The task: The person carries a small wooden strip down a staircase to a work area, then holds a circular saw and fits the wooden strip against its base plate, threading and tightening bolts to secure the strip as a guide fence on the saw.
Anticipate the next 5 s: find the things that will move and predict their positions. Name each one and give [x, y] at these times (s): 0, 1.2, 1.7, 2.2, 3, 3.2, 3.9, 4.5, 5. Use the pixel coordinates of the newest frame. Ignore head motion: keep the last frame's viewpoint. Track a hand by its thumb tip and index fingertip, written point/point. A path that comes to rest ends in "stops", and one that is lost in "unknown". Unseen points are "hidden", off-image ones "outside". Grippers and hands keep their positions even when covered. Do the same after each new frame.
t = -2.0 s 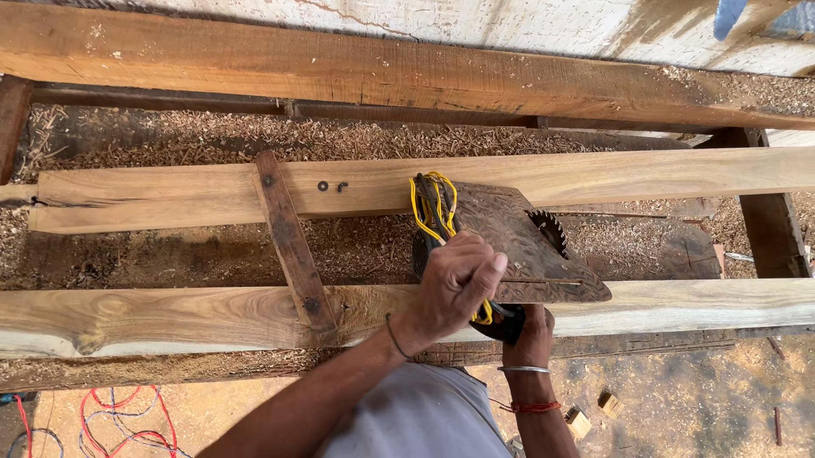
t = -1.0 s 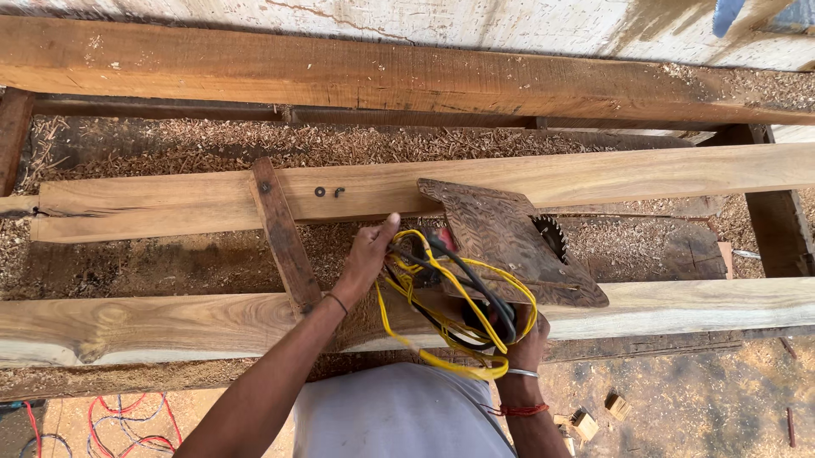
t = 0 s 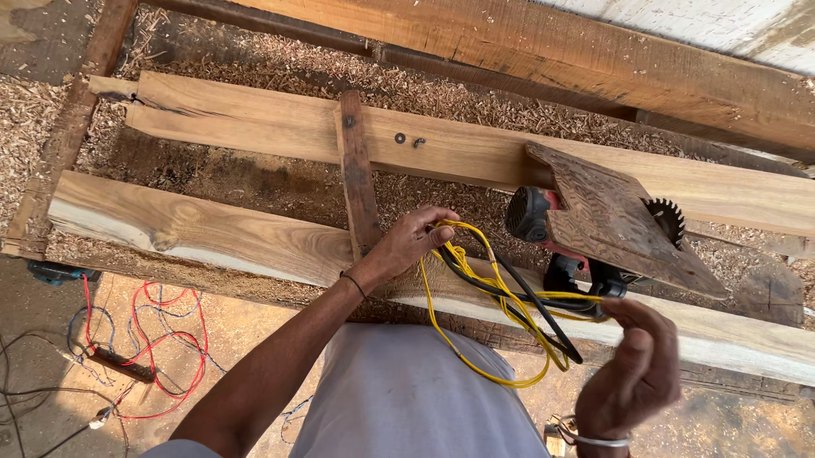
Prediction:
wooden strip with bolts: [359, 184] [372, 185] [375, 187] [373, 187] [363, 181] [350, 170] [353, 165] [348, 175] [334, 183]
left hand: [449, 229]/[456, 221] [387, 204]/[375, 200] [388, 201]/[373, 195] [385, 203]/[372, 199] [369, 196]/[358, 193] [363, 189]/[348, 186] [358, 184]/[340, 181] [360, 182]/[339, 173] [343, 185]/[325, 184]
right hand: [636, 327]/[612, 305] [374, 262]/[376, 253] [385, 262]/[384, 249] [383, 264]/[383, 251] [388, 242]/[389, 239] [381, 240]/[387, 237] [364, 243]/[372, 247] [363, 234]/[352, 246] [346, 249]/[344, 249]

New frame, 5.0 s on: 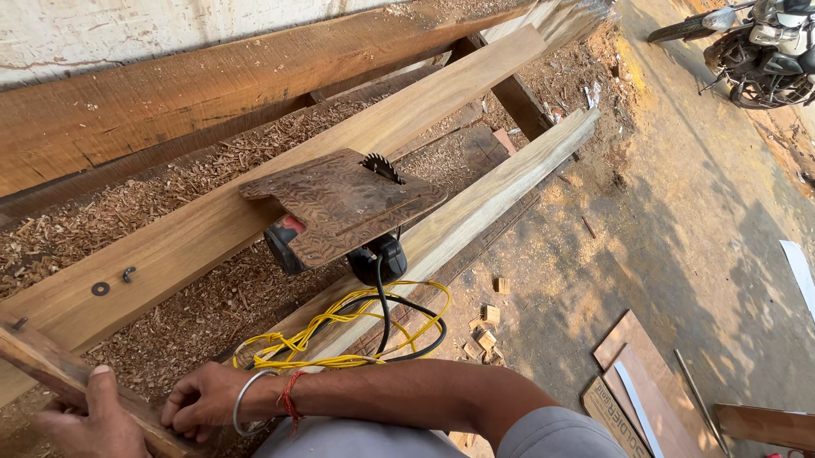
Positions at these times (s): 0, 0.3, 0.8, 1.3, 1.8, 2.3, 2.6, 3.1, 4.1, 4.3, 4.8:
yellow and black power cord: [346, 326] [346, 326] [346, 326] [346, 326] [346, 326] [346, 326] [323, 360] [335, 375] [323, 375] stops
wooden strip with bolts: [83, 384] [107, 381] [132, 363] [139, 363] [128, 368] [139, 363] [123, 357] [254, 178] [342, 219] [333, 225] [347, 232]
metal wing nut: [129, 274] [129, 274] [156, 261] hidden hidden hidden hidden hidden hidden hidden hidden
left hand: [98, 374]/[75, 391] [107, 369]/[107, 379] [139, 350]/[133, 362] [148, 349]/[138, 361] [143, 353]/[131, 369] [133, 352]/[139, 355] [101, 354]/[126, 332] [236, 219]/[215, 198] [304, 216]/[326, 197] [316, 210]/[306, 210] [360, 206]/[329, 186]
right hand: [171, 423]/[169, 424] [196, 362]/[190, 369] [161, 262]/[160, 245] [148, 262]/[150, 255] [121, 282]/[123, 269] [175, 308]/[175, 311] [300, 381]/[305, 384] [324, 382]/[323, 390] [442, 209]/[429, 211] [428, 201]/[424, 218] [407, 188]/[419, 214]

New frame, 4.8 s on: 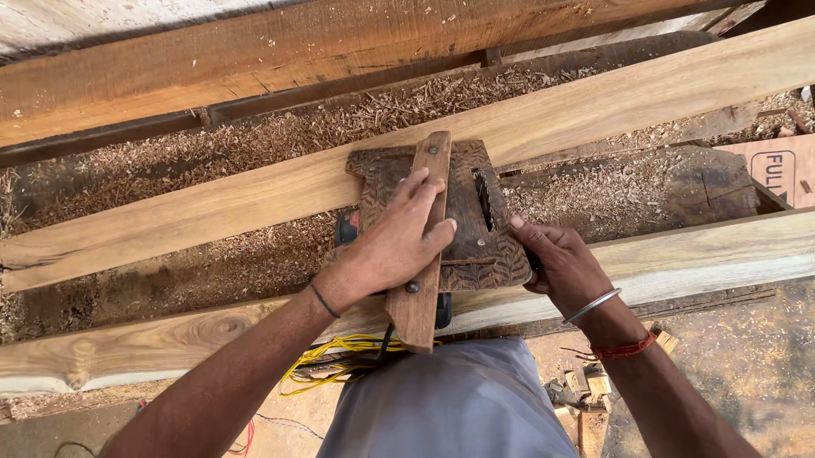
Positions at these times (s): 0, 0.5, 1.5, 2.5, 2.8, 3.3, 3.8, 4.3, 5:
circular saw with wooden base plate: [433, 226] [427, 230] [378, 258] [373, 259] [368, 261] [356, 272] [368, 268] [373, 275] [364, 281]
wooden strip with bolts: [423, 242] [421, 229] [376, 241] [396, 234] [390, 238] [346, 261] [342, 238] [338, 231] [329, 235]
metal washer: hidden hidden hidden hidden hidden hidden hidden [443, 194] [384, 198]
left hand: [446, 222]/[432, 182] [440, 211]/[427, 175] [382, 232]/[377, 186] [410, 240]/[397, 200] [401, 244]/[390, 208] [340, 273]/[347, 244] [382, 290]/[336, 232] [374, 277]/[325, 231] [353, 273]/[312, 231]
right hand: [519, 220]/[519, 257] [500, 235]/[514, 268] [429, 278]/[451, 323] [440, 280]/[466, 320] [433, 286]/[461, 326] [501, 225]/[483, 227] [462, 181]/[446, 183] [445, 193]/[428, 179] [391, 182]/[378, 184]

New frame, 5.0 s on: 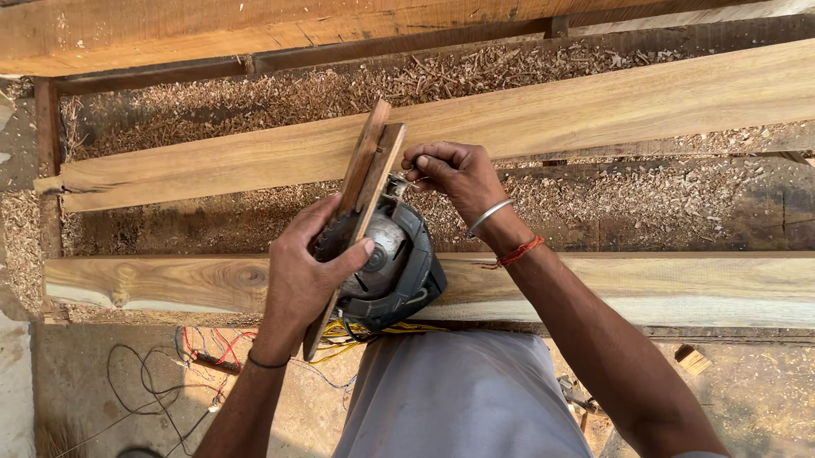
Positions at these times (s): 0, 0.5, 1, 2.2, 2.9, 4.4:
circular saw with wooden base plate: [379, 254] [320, 232] [314, 226] [305, 223] [304, 219] [314, 212]
wooden strip with bolts: [349, 204] [275, 186] hidden [253, 187] [258, 177] hidden
metal washer: [413, 172] [356, 135] [353, 124] hidden hidden hidden
metal wing nut: hidden hidden hidden hidden [373, 137] [358, 128]
left hand: [367, 246]/[334, 197] [273, 202]/[286, 175] [270, 195]/[294, 166] [260, 192]/[283, 172] [258, 187]/[282, 173] [267, 182]/[294, 164]
right hand: [422, 156]/[409, 157] [363, 129]/[356, 125] [360, 121]/[360, 116] [337, 132]/[345, 122] [384, 133]/[373, 118] [368, 123]/[368, 117]

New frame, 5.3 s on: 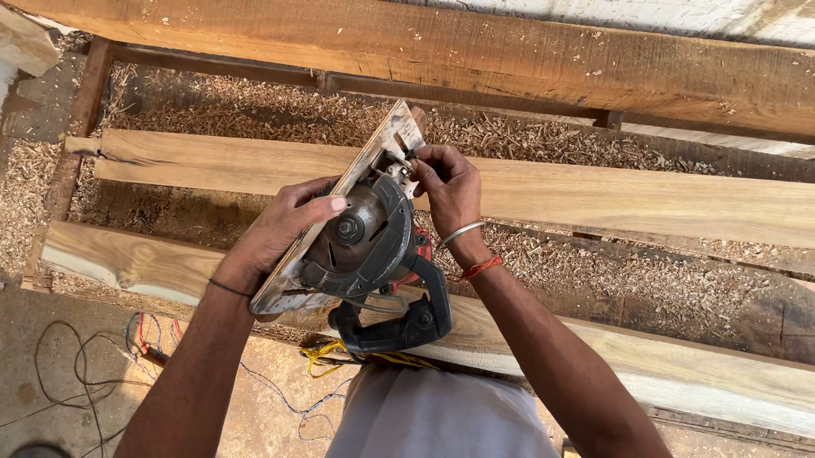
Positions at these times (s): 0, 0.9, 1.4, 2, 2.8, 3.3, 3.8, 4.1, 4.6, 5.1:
right hand: [415, 161]/[415, 157] [414, 165]/[415, 149] [415, 153]/[415, 167] [417, 149]/[415, 177] [417, 152]/[416, 159] [411, 156]/[416, 154] [418, 153]/[420, 161] [420, 155]/[415, 176] [425, 163]/[418, 160] [428, 173]/[424, 159]

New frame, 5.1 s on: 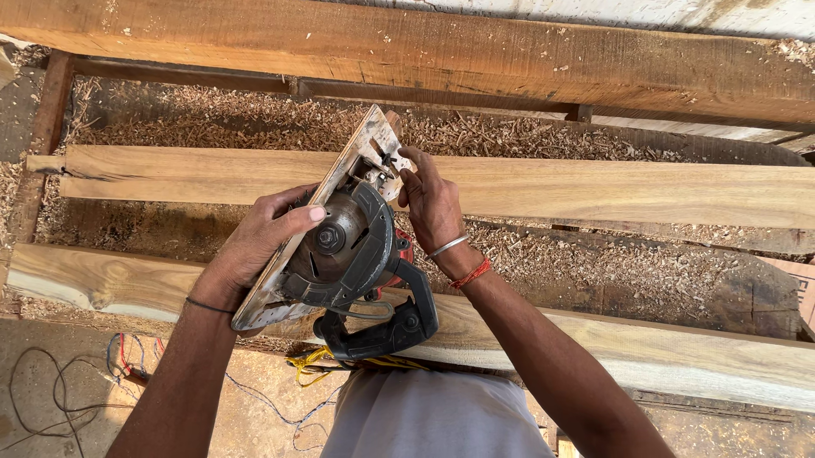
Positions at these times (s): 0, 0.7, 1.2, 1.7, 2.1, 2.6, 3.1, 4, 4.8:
circular saw with wooden base plate: [349, 246] [402, 269] [422, 271] [420, 268] [420, 270] [423, 271] [419, 272] [419, 269] [412, 274]
wooden strip with bolts: [316, 195] [384, 228] [407, 247] [397, 263] [400, 262] [410, 246] [404, 252] [400, 243] [387, 228]
left hand: [320, 213]/[330, 195] [411, 267]/[389, 210] [452, 286]/[408, 217] [427, 254]/[406, 212] [443, 273]/[414, 215] [443, 280]/[402, 223] [380, 253]/[398, 237] [445, 303]/[396, 236] [408, 286]/[377, 227]
right hand: [405, 174]/[400, 160] [461, 149]/[457, 174] [482, 172]/[477, 184] [485, 175]/[479, 190] [480, 175]/[474, 187] [470, 172]/[464, 184] [465, 172]/[459, 185] [472, 175]/[464, 189] [476, 208]/[468, 209]

